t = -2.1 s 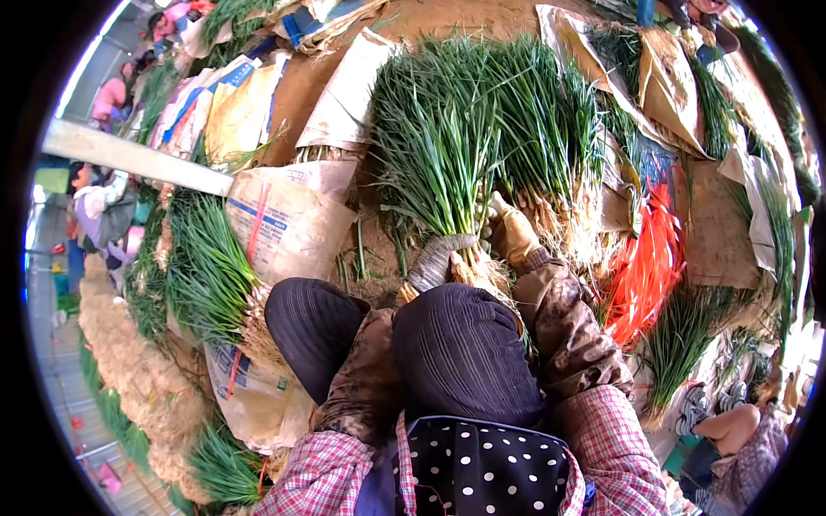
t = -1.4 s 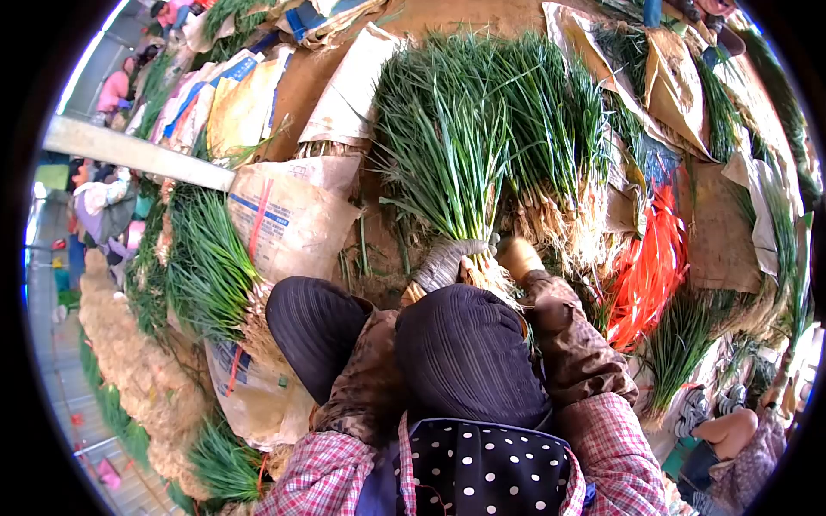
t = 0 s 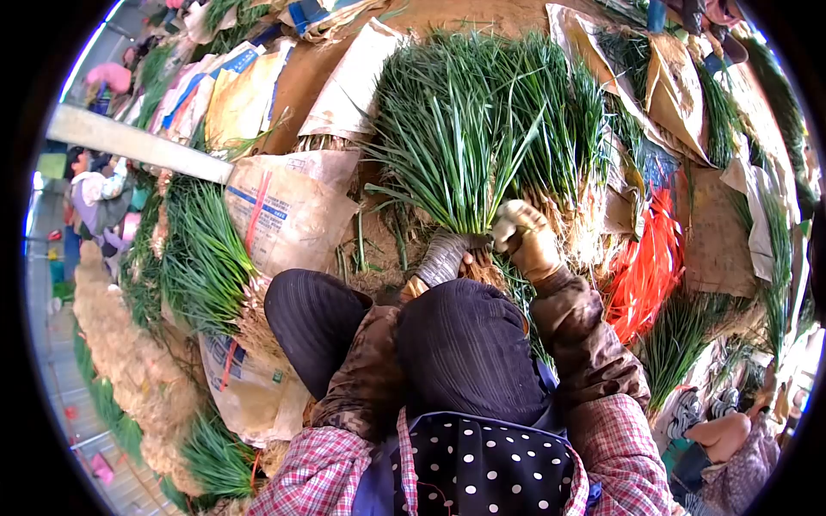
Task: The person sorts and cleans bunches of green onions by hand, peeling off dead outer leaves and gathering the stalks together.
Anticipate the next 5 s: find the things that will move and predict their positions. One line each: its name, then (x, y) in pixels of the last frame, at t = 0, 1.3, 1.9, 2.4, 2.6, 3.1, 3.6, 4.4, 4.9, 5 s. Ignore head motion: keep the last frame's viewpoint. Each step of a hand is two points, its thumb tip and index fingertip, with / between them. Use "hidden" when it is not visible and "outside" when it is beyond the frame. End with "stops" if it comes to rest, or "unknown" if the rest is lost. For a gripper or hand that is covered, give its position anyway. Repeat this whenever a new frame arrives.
large bunch of green onions: (467, 204) (459, 203) (462, 198) (432, 179) (427, 188) (319, 178) (172, 312) (268, 356) (332, 338) (338, 331)
left hand: (485, 241)/(481, 243) (484, 237)/(480, 235) (483, 234)/(492, 221) (452, 199)/(469, 181) (451, 199)/(471, 184) (355, 245)/(374, 199) (235, 387)/(221, 372) (310, 432)/(318, 424) (358, 416)/(391, 392) (367, 415)/(400, 389)
right hand: (514, 203)/(506, 206) (488, 198)/(490, 201) (493, 191)/(479, 194) (524, 267)/(525, 253) (531, 232)/(544, 195) (465, 254)/(456, 211) (463, 224)/(453, 153) (448, 207)/(445, 160) (373, 251)/(384, 248) (425, 192)/(439, 187)

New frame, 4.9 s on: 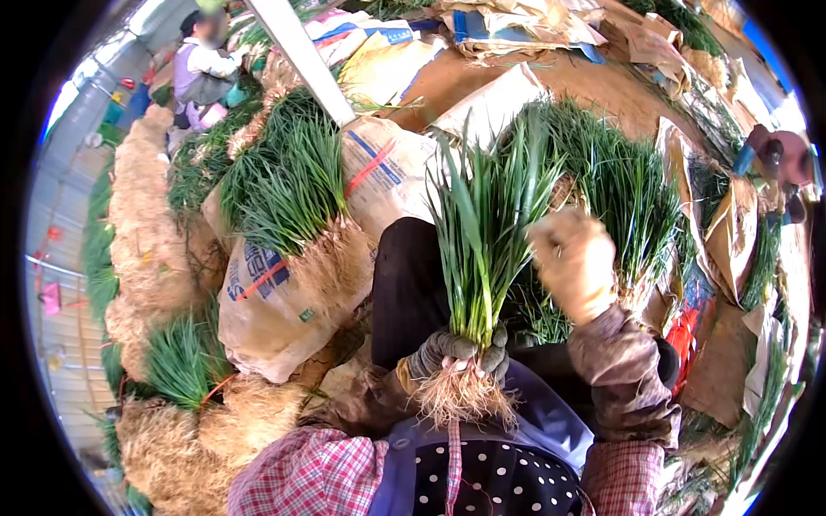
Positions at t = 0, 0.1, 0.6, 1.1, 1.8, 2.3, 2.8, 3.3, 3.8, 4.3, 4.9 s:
large bunch of green onions: (480, 277) (484, 275) (504, 293) (511, 269) (513, 262) (510, 343) (476, 271) (471, 284) (391, 143) (298, 211) (290, 209)
left hand: (466, 353)/(502, 342) (473, 355)/(506, 344) (499, 372)/(523, 358) (526, 331)/(528, 334) (525, 326)/(525, 319) (512, 377)/(523, 386) (486, 304)/(513, 287) (488, 329)/(504, 341) (362, 175)/(392, 165) (288, 225)/(297, 218) (304, 241)/(290, 230)
right hand: (541, 231)/(549, 233) (590, 211)/(598, 213) (561, 251)/(565, 238) (552, 326)/(530, 302) (507, 278)/(532, 261) (542, 274)/(553, 254) (581, 270)/(587, 257) (570, 257)/(571, 250) (484, 315)/(476, 329) (469, 299)/(469, 293) (485, 295)/(482, 287)

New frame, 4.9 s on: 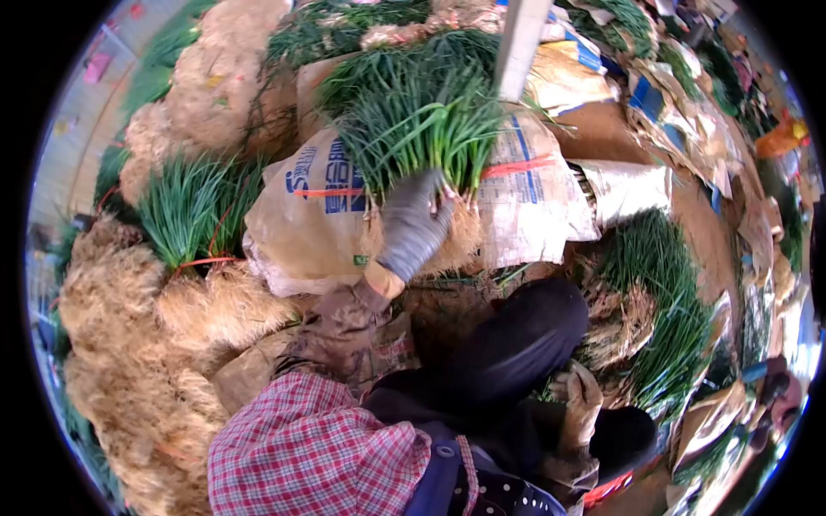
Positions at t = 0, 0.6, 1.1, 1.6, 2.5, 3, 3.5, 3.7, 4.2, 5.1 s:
small bunch of green onions: hidden hidden hidden (638, 370) (650, 360) (649, 355) (633, 367) (633, 375) (637, 378) (634, 370)
left hand: (448, 209)/(441, 186) (574, 273)/(577, 261) (648, 394)/(652, 386) (619, 408)/(620, 396) (643, 387)/(641, 387) (633, 384)/(627, 382) (614, 399)/(608, 391) stops
right hand: (575, 376)/(572, 364) (613, 451)/(619, 444) (635, 392)/(636, 398) (639, 396)/(635, 397) (619, 408)/(622, 406) (614, 421)/(613, 417) (635, 402)/(628, 398) (620, 389)/(615, 388) (634, 384)/(631, 376) (600, 416)/(600, 415)

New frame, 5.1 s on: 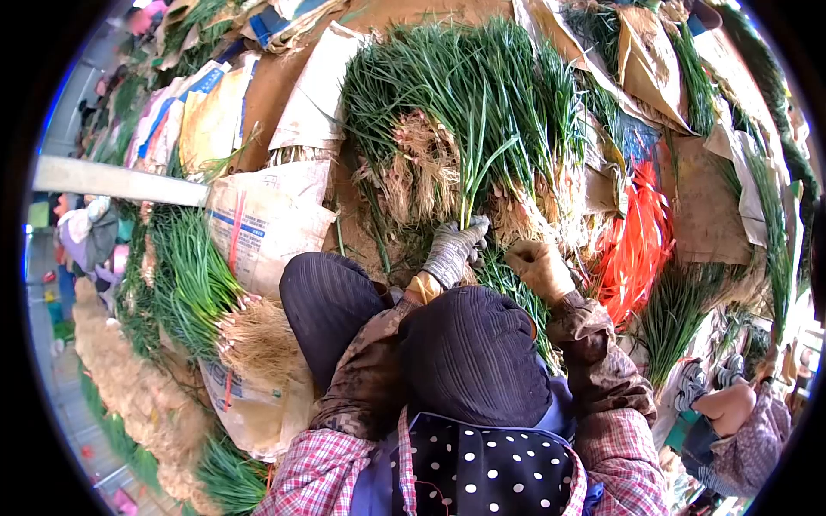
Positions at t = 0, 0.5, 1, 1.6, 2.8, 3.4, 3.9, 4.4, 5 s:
left hand: (487, 225)/(487, 225) (485, 224)/(484, 220) (488, 222)/(487, 220) (479, 225)/(477, 226) (477, 227)/(474, 229) (476, 235)/(467, 233) (472, 224)/(468, 222) (487, 225)/(477, 236) (482, 231)/(476, 236)
right hand: (513, 252)/(513, 250) (491, 254)/(497, 253) (490, 232)/(485, 230) (485, 208)/(480, 212) (484, 208)/(477, 210) (484, 223)/(491, 231) (489, 200)/(509, 199) (492, 192)/(489, 199) (535, 267)/(534, 267)

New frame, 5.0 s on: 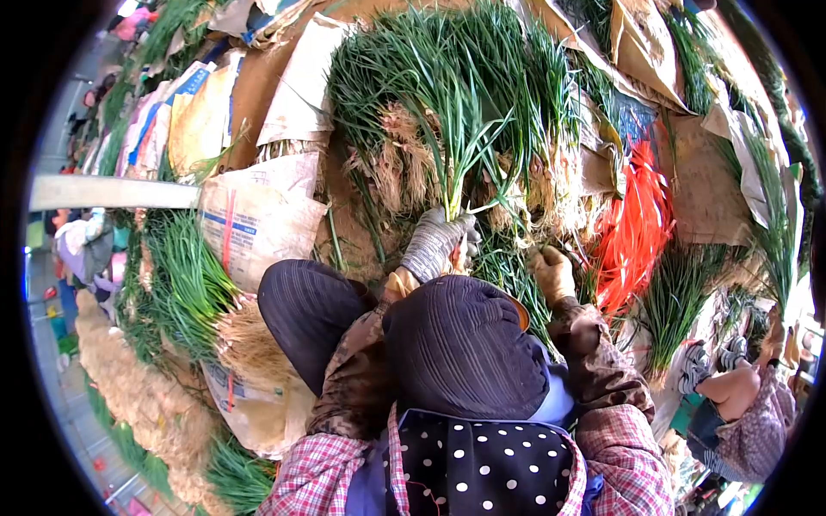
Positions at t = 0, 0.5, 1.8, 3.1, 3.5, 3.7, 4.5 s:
small bunch of green onions: (456, 174) (447, 156) (454, 174) (434, 173) (435, 179) (439, 174) (454, 166)
left hand: (475, 217)/(469, 222) (469, 203)/(484, 190) (480, 221)/(476, 213) (457, 218)/(450, 219) (462, 226)/(451, 229) (464, 223)/(452, 223) (477, 208)/(470, 208)
right hand: (533, 251)/(531, 252) (533, 257)/(538, 244) (526, 227)/(533, 219) (492, 226)/(497, 227) (487, 220)/(505, 210) (483, 176)/(497, 171) (490, 162)/(486, 166)

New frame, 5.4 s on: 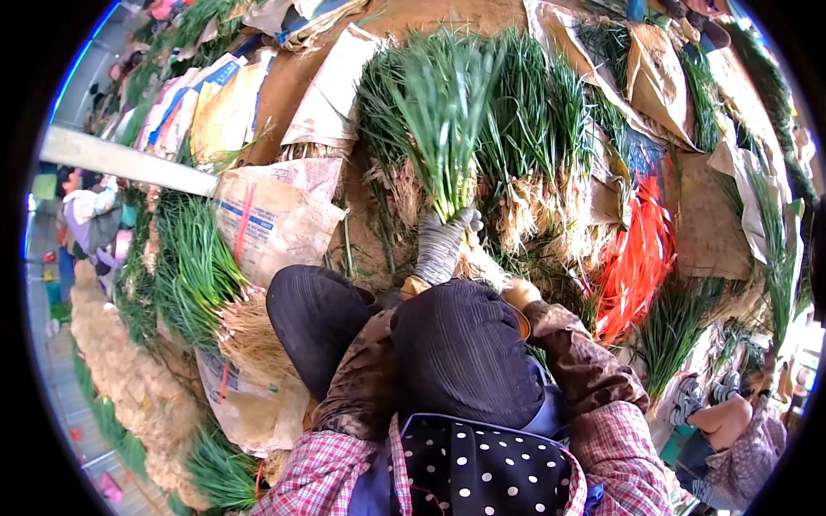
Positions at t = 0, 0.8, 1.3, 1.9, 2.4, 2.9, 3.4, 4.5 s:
small bunch of green onions: (448, 168) (436, 183) (443, 184) (457, 189) (450, 188) (458, 190) (448, 183) (458, 192)
left hand: (470, 210)/(470, 210) (472, 225)/(471, 221) (479, 228)/(469, 229) (483, 231)/(473, 238) (485, 229)/(482, 228) (490, 232)/(480, 238) (475, 227)/(468, 231) (479, 236)/(461, 241)
right hand: (502, 290)/(503, 289) (547, 330)/(551, 331) (505, 202)/(515, 198) (486, 218)/(487, 220) (510, 207)/(517, 199) (493, 232)/(497, 230) (496, 273)/(498, 266) (484, 212)/(490, 212)

